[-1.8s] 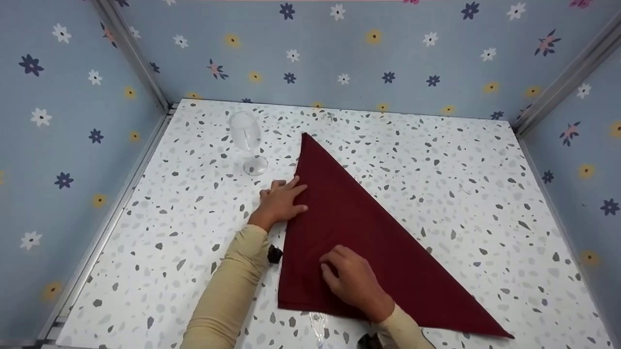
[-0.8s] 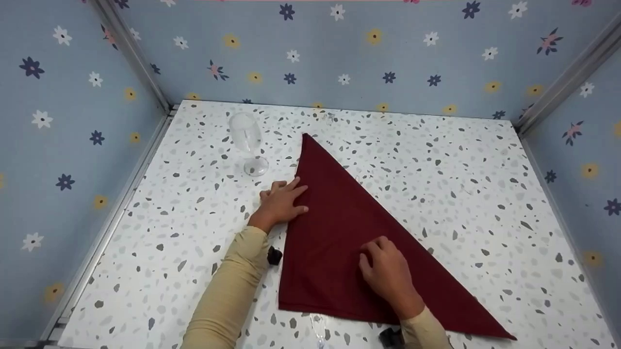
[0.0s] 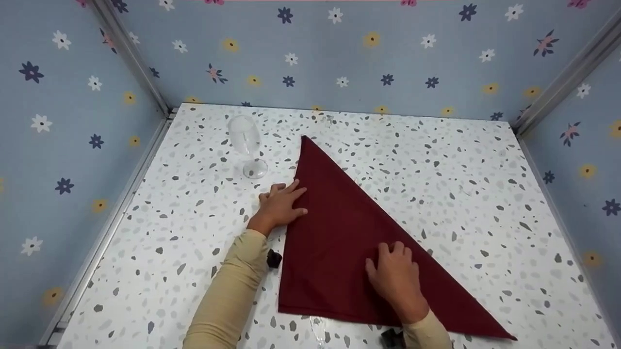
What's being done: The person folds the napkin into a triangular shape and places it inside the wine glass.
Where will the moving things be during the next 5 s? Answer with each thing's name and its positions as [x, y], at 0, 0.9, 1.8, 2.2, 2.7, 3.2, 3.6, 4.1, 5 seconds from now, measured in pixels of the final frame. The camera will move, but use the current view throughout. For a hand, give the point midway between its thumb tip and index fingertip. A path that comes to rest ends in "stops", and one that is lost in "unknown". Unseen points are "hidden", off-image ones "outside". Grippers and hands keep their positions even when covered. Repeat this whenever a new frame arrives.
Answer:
dark red cloth napkin: [364, 257] [374, 238] [381, 224] [382, 221] [381, 221] [381, 221] [381, 221] [382, 221] [381, 216]
left hand: [299, 193] [303, 195] [307, 198] [308, 198] [310, 203] [309, 203] [309, 206] [311, 216] [317, 221]
right hand: [368, 250] [383, 228] [392, 211] [392, 206] [388, 222] [379, 240] [381, 241] [385, 251] [392, 243]

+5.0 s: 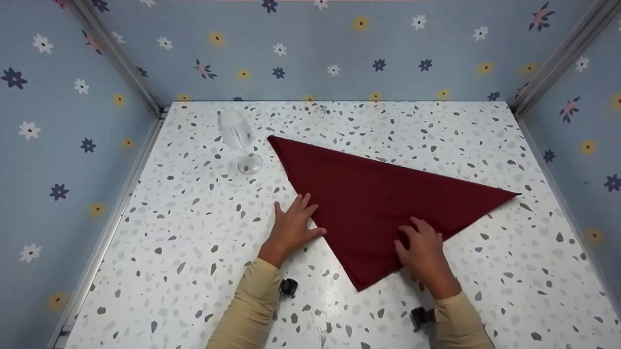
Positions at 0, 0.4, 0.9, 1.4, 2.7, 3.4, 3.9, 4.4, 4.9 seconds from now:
dark red cloth napkin: [378, 205] [378, 198] [379, 190] [379, 185] [379, 181] stops
left hand: [314, 213] [317, 210] [320, 205] [320, 200] [325, 204] [333, 214] [343, 226] [354, 237] [359, 245]
right hand: [391, 231] [393, 221] [396, 209] [396, 202] [390, 216] [380, 231] [376, 239] [376, 242] [376, 247]

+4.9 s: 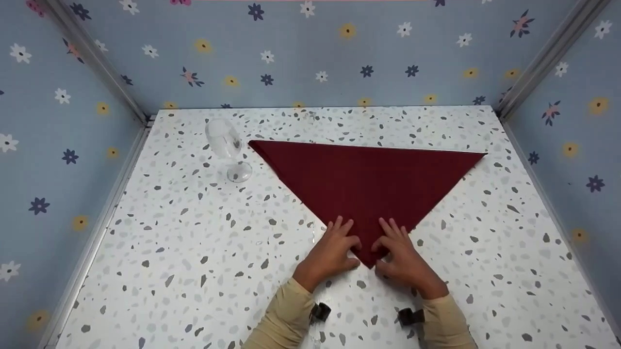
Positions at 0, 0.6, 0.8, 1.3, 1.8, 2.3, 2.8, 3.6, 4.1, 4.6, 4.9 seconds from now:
left hand: [351, 252] [353, 250] [355, 247] [356, 243] [356, 244] [358, 243] [359, 238] [357, 232] [356, 236] stops
right hand: [368, 253] [367, 249] [366, 246] [366, 244] [367, 239] [370, 239] stops

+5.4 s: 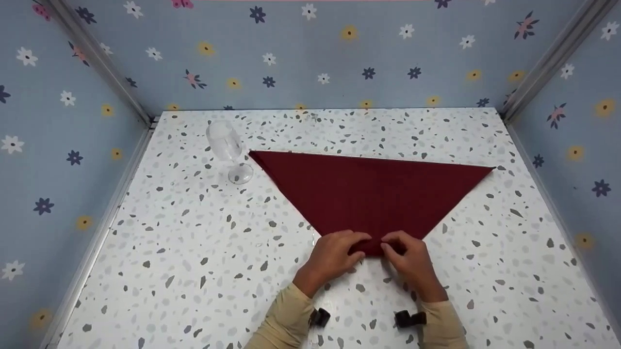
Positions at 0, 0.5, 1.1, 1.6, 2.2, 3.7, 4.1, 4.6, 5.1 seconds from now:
left hand: [360, 240] [360, 234] [355, 229] [352, 225] [345, 232] [343, 242] stops
right hand: [374, 239] [381, 235] [387, 233] [385, 231] [384, 229] [382, 239] [379, 241] [381, 238] [382, 233]

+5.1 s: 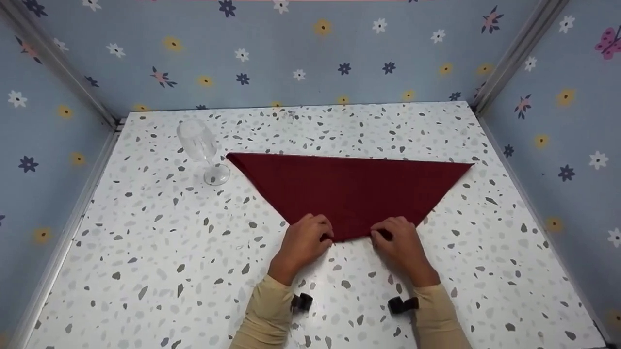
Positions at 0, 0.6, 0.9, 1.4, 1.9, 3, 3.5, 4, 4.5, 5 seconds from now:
left hand: [325, 234] [324, 224] [325, 222] [324, 222] [323, 227] [321, 229] [319, 228] stops
right hand: [365, 227] [367, 223] [364, 227] [368, 221] [371, 222] [377, 226] [376, 227] [376, 223] stops

